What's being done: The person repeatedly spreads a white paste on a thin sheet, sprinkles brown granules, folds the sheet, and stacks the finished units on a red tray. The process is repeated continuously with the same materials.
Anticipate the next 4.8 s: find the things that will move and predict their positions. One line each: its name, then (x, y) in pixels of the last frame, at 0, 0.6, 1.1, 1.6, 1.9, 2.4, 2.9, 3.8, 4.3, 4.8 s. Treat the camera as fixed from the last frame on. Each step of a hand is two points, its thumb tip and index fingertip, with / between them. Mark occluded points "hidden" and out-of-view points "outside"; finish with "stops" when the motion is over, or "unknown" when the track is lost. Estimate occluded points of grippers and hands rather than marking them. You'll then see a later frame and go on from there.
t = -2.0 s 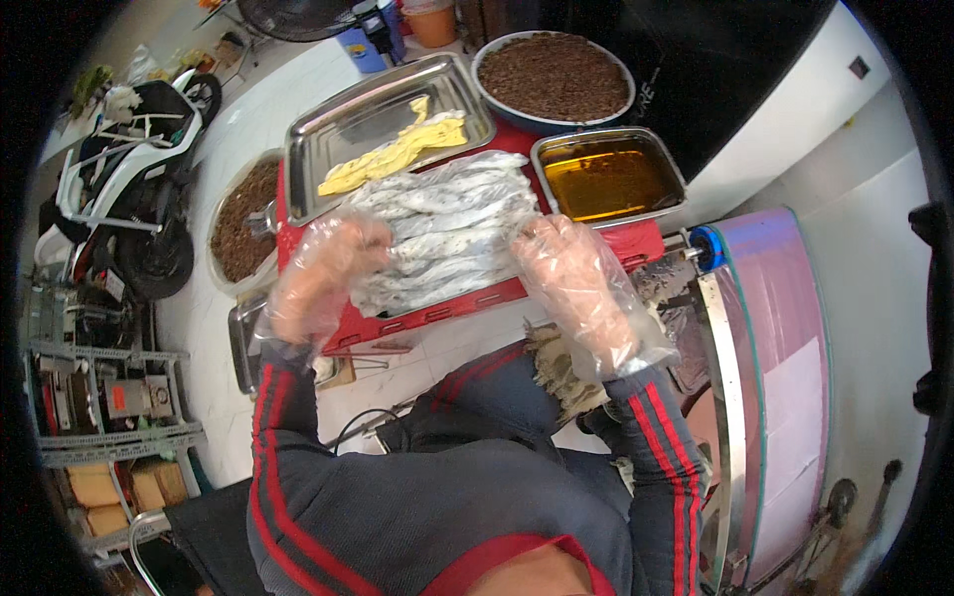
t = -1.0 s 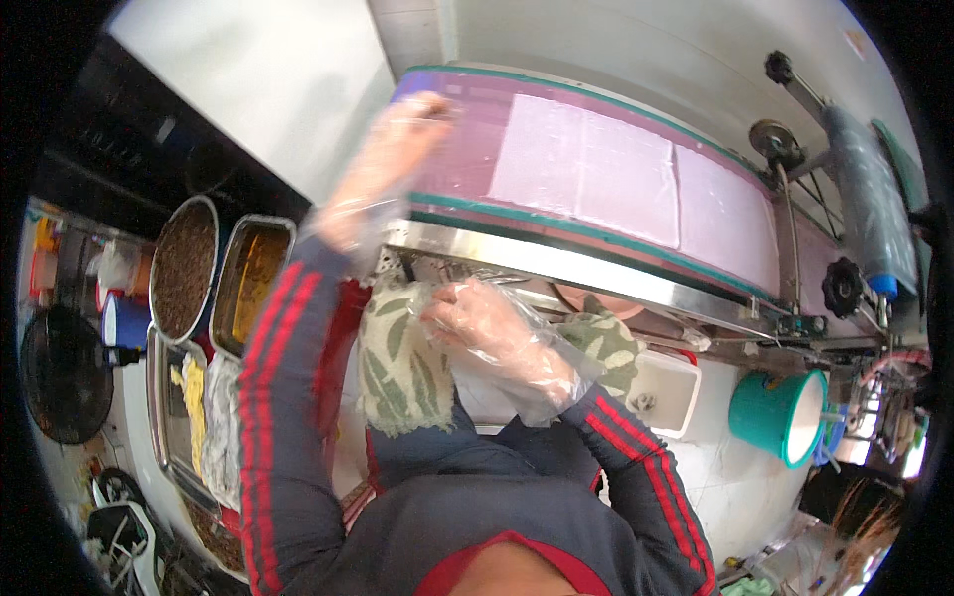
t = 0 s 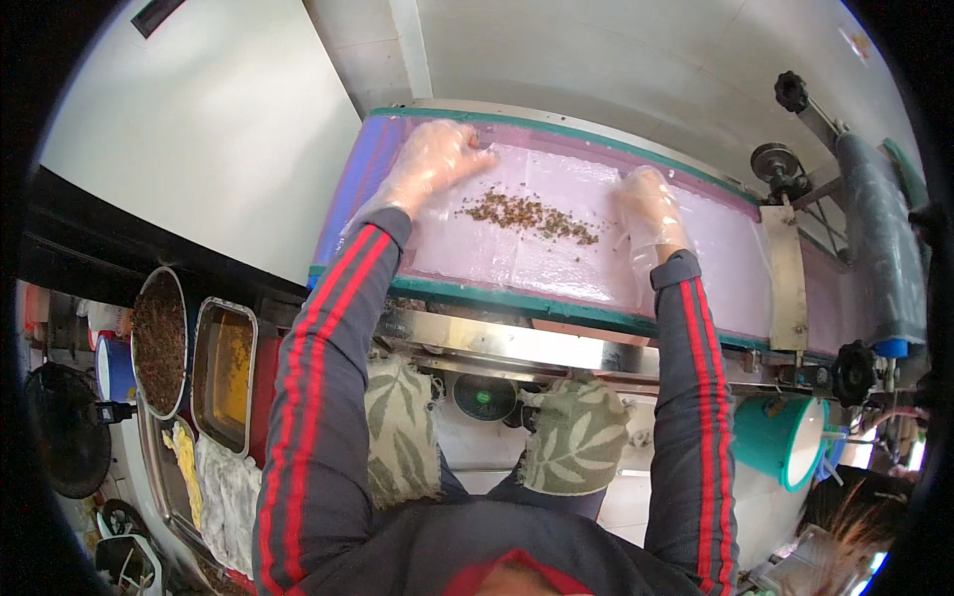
thin white rice sheet: (537, 221) (518, 237) (496, 270) (461, 262) (452, 258) (437, 263) (221, 490) hidden hidden hidden
thin white rice sheet: (718, 261) (718, 261) (718, 261) (718, 261) (718, 261) (718, 261) (718, 261) (718, 261) (718, 261) (550, 221)
left hand: (489, 151)/(476, 146) (465, 217)/(458, 206) (431, 280)/(431, 266) (226, 326)/(237, 333) (289, 268)/(288, 266) (407, 264)/(404, 246) (232, 522)/(213, 485) (172, 311)/(172, 297) (632, 242)/(627, 227) (473, 138)/(464, 134)
right hand: (611, 189)/(623, 191) (563, 234)/(570, 223) (569, 279)/(565, 270) (585, 285)/(581, 271) (585, 279)/(583, 261) (518, 258)/(512, 241) (294, 411)/(266, 406) (403, 396)/(377, 376) (536, 390)/(533, 371) (624, 181)/(637, 161)

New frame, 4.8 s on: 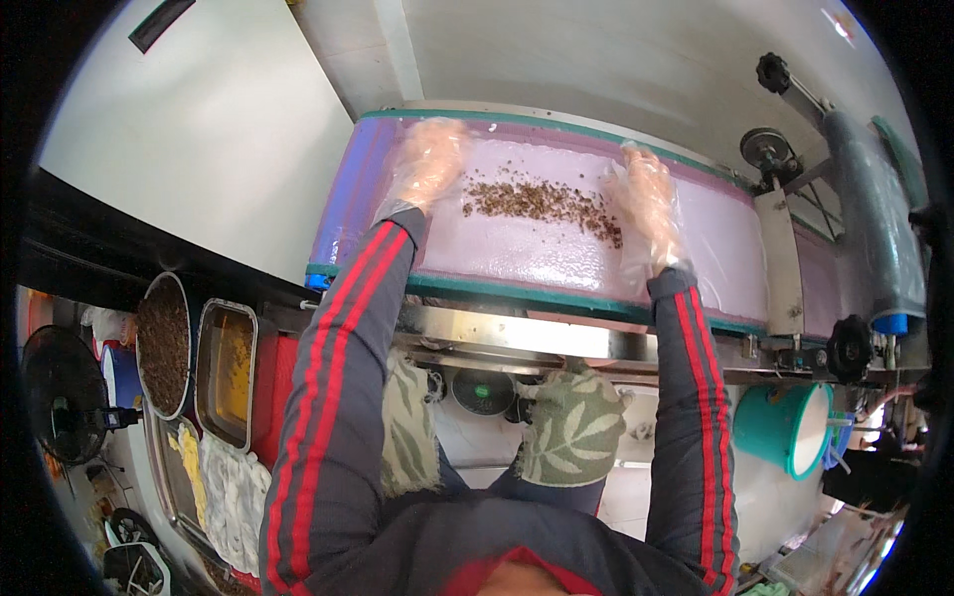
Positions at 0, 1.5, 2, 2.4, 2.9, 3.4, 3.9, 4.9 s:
thin white rice sheet: (537, 213) (480, 256) (462, 250) (456, 257) (292, 371) (220, 486) hidden hidden
thin white rice sheet: (718, 253) (718, 253) (718, 253) (718, 253) (718, 253) (718, 253) (718, 253) (548, 212)
left hand: (461, 137)/(452, 134) (284, 279)/(285, 278) (250, 280)/(258, 279) (424, 266)/(414, 248) (250, 429)/(248, 411) (185, 479)/(170, 461) (179, 328)/(175, 314) (457, 131)/(448, 132)
right hand: (611, 171)/(623, 152) (605, 273)/(602, 258) (611, 282)/(613, 266) (521, 263)/(512, 240) (360, 329)/(340, 318) (264, 438)/(237, 432) (452, 365)/(439, 344) (617, 188)/(628, 160)

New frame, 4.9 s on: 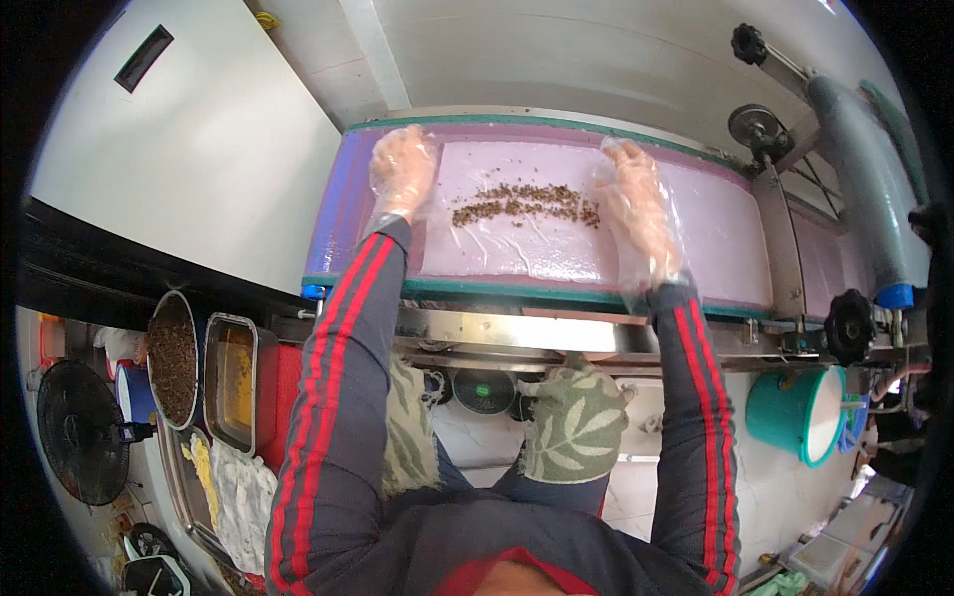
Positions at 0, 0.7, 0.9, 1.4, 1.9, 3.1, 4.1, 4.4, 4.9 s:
thin white rice sheet: (525, 209) (507, 211) (505, 212) (485, 234) (463, 261) (392, 250) (226, 502) (229, 482) hidden
left hand: (440, 138)/(433, 139) (464, 166)/(455, 159) (463, 176)/(450, 180) (441, 228)/(436, 222) (394, 287)/(394, 269) (487, 281)/(490, 255) (227, 555)/(215, 540) (191, 484)/(177, 474) (187, 350)/(178, 342)
right hand: (602, 180)/(611, 151) (564, 168)/(578, 175) (555, 175)/(563, 177) (533, 234)/(536, 230) (537, 284)/(533, 274) (500, 269)/(494, 245) (233, 460)/(219, 459) (270, 459)/(241, 454) (361, 398)/(340, 383)

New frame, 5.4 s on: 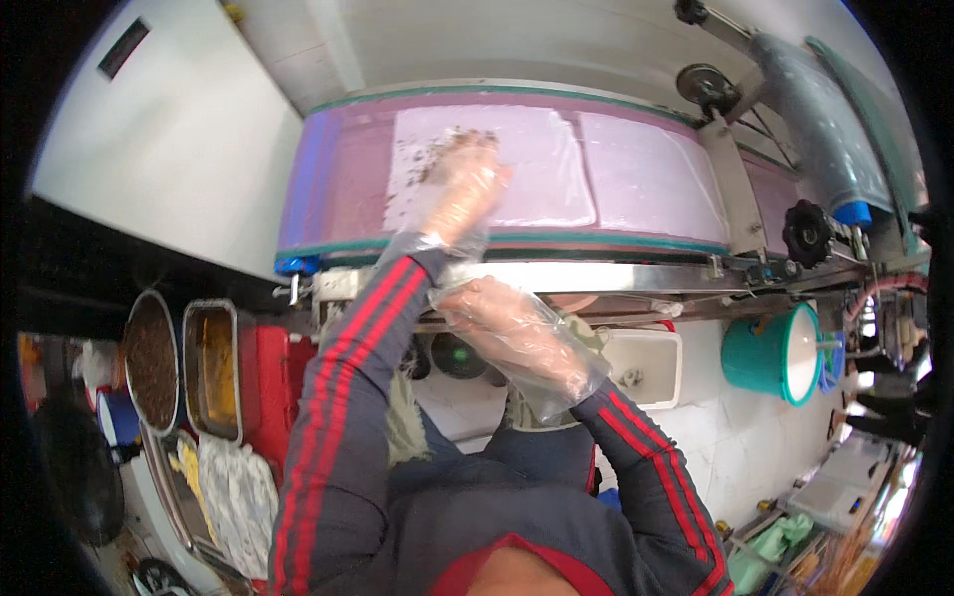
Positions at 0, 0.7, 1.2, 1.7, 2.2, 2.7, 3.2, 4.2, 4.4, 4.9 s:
thin white rice sheet: (492, 167) (462, 175) (443, 171) (422, 189) (399, 225) (378, 230) (371, 230) hidden hidden hidden
left hand: (513, 175)/(493, 151) (411, 117)/(402, 121) (394, 155)/(388, 161) (393, 188)/(385, 183) (216, 304)/(220, 303) (281, 244)/(286, 251) (328, 248)/(324, 247) (168, 374)/(151, 360) (185, 352)/(172, 341) (301, 172)/(296, 155)
right hand: (455, 324)/(446, 305) (525, 128)/(535, 124) (508, 150)/(514, 139) (477, 187)/(480, 179) (526, 226)/(524, 212) (504, 222)/(501, 203) (460, 197)/(452, 183) (272, 429)/(249, 426) (303, 393)/(279, 383) (382, 350)/(375, 334)

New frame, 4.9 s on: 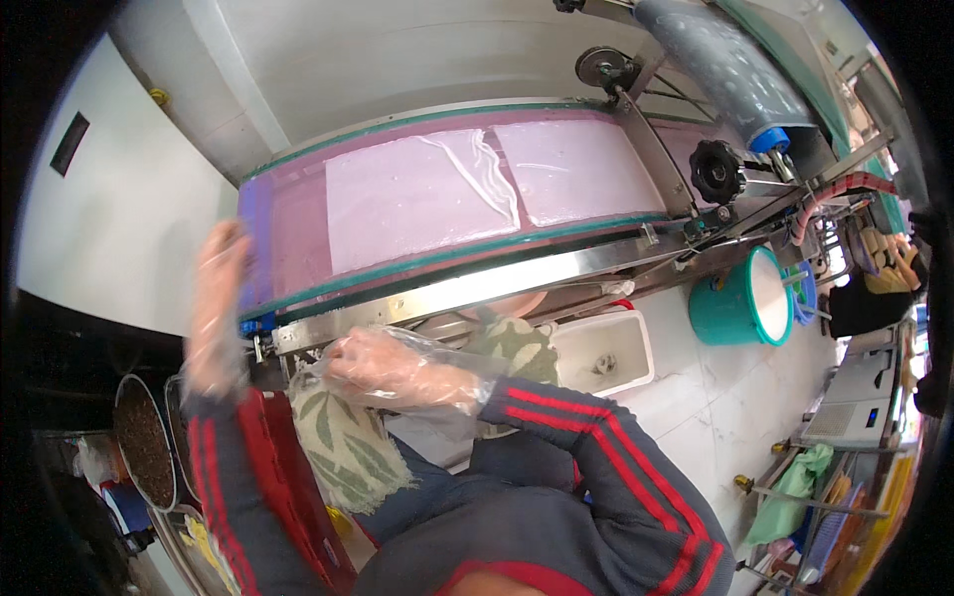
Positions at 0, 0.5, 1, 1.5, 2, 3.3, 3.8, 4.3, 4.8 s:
thin white rice sheet: (420, 197) (420, 197) (382, 212) (368, 222) (358, 236) (344, 260) (218, 465) (253, 564) hidden
left hand: (240, 239)/(235, 225) (364, 157)/(366, 152) (334, 182)/(321, 183) (326, 216)/(315, 215) (332, 264)/(326, 258) (314, 281)/(308, 266) (221, 519)/(213, 504) outside (168, 445)/(167, 444)
right hand: (346, 389)/(336, 376) (443, 243)/(438, 224) (446, 170)/(451, 160) (413, 195)/(414, 177) (417, 236)/(417, 229) (394, 249)/(377, 234) (251, 408)/(231, 410) (259, 520)/(245, 526) (271, 489)/(255, 478)

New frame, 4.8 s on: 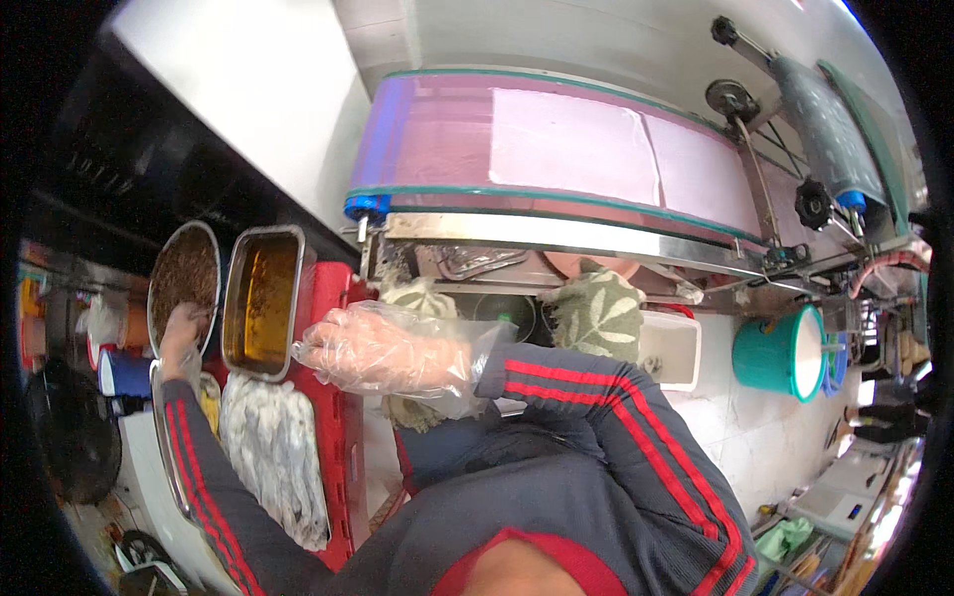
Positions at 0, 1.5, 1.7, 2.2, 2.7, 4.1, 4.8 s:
thin white rice sheet: (574, 145) (517, 149) (527, 149) (509, 165) (503, 184) (438, 176) (247, 440)
left hand: (198, 314)/(197, 313) (476, 99)/(462, 99) (488, 127)/(471, 123) (472, 161)/(463, 156) (448, 195)/(448, 186) (386, 201)/(379, 177) (247, 500)/(231, 491)
right hand: (328, 373)/(314, 356) (577, 125)/(590, 127) (568, 123)/(576, 120) (548, 167)/(548, 158) (561, 199)/(556, 190) (515, 177)/(509, 178) (280, 381)/(261, 380)

